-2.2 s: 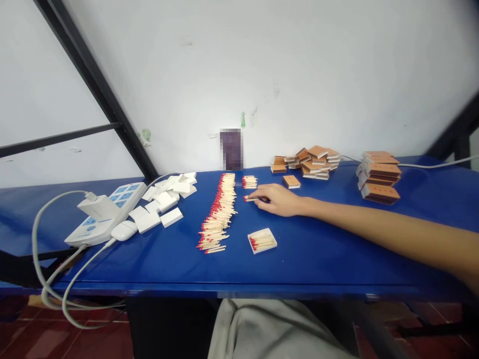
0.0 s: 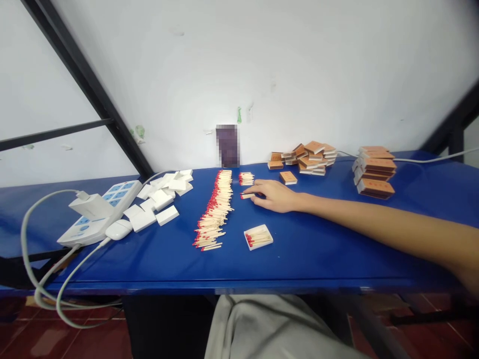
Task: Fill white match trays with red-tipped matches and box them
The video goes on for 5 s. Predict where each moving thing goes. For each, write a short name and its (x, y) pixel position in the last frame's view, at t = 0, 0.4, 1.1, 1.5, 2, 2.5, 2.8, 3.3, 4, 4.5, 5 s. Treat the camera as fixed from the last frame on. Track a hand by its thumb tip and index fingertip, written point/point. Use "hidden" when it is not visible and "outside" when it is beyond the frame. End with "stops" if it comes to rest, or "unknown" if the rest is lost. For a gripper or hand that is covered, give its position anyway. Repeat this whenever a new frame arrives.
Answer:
right hand: (253, 198)/(243, 195) (253, 196)/(245, 190) (250, 195)/(245, 184) (250, 195)/(244, 186) (250, 196)/(245, 188) (250, 196)/(245, 193) (250, 195)/(244, 187) stops

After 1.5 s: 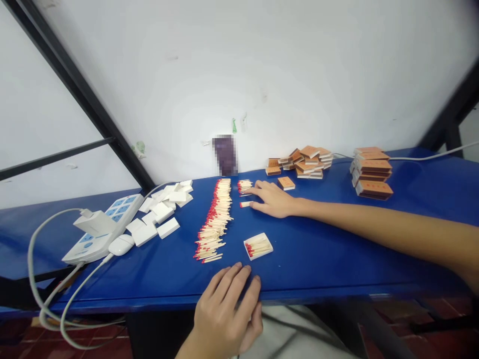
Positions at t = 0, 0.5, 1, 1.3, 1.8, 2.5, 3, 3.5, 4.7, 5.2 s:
right hand: (250, 203)/(244, 194) (250, 204)/(244, 196) (250, 204)/(245, 201) (250, 203)/(244, 196) (248, 203)/(244, 192) (248, 201)/(244, 190) (250, 200)/(245, 192) (248, 201)/(243, 193) (247, 209)/(242, 209) (251, 209)/(245, 213)

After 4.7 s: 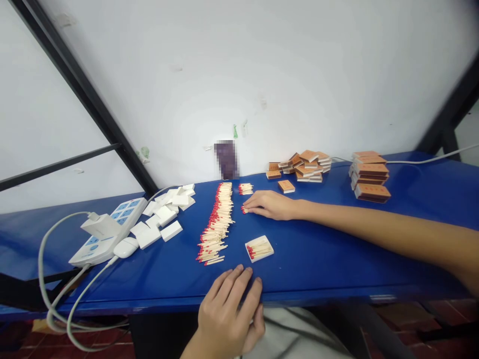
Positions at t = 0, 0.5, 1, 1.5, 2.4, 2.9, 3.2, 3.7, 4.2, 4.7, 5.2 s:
small bunch of red-tipped matches: (248, 209) (250, 211) (250, 212) (250, 212) (250, 212) (250, 213) (250, 213) (252, 213) (254, 214) (258, 214) (258, 211)
right hand: (248, 212)/(243, 212) (252, 213)/(246, 217) (253, 213)/(246, 217) (249, 213)/(246, 213) (251, 213)/(246, 216) (250, 215)/(244, 211) (250, 216)/(248, 215) (253, 215)/(251, 217) (258, 217)/(256, 219) (262, 218)/(258, 218) (261, 213)/(256, 214)

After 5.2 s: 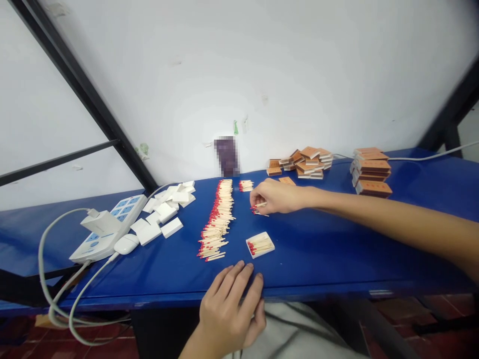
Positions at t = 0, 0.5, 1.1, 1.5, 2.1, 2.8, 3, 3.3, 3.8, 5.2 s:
small bunch of red-tipped matches: (259, 207) (259, 209) (259, 210) (259, 208) (253, 234) (255, 240) (257, 242) (256, 245) (259, 245) hidden
right hand: (262, 210)/(257, 210) (260, 212)/(258, 216) (264, 214)/(261, 215) (261, 212)/(259, 213) (256, 239)/(252, 244) (259, 249)/(254, 247) (263, 248)/(258, 247) (263, 246)/(264, 244) (265, 245)/(271, 247) (263, 245)/(257, 253)

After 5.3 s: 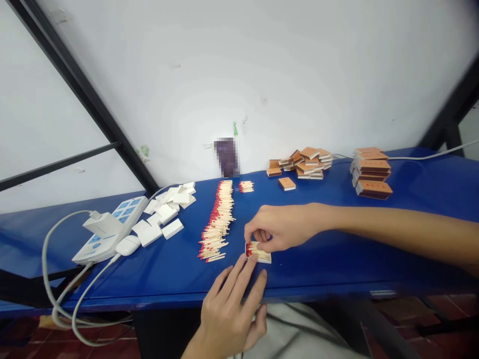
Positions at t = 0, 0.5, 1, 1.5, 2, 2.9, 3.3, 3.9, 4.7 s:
white match tray: (258, 252) (257, 236) (257, 246) (256, 248) stops
right hand: (262, 253)/(253, 252) (265, 255)/(254, 239) (267, 258)/(259, 248) (268, 257)/(266, 256) (262, 248)/(266, 254) (259, 217)/(259, 218) (254, 197)/(249, 190) stops

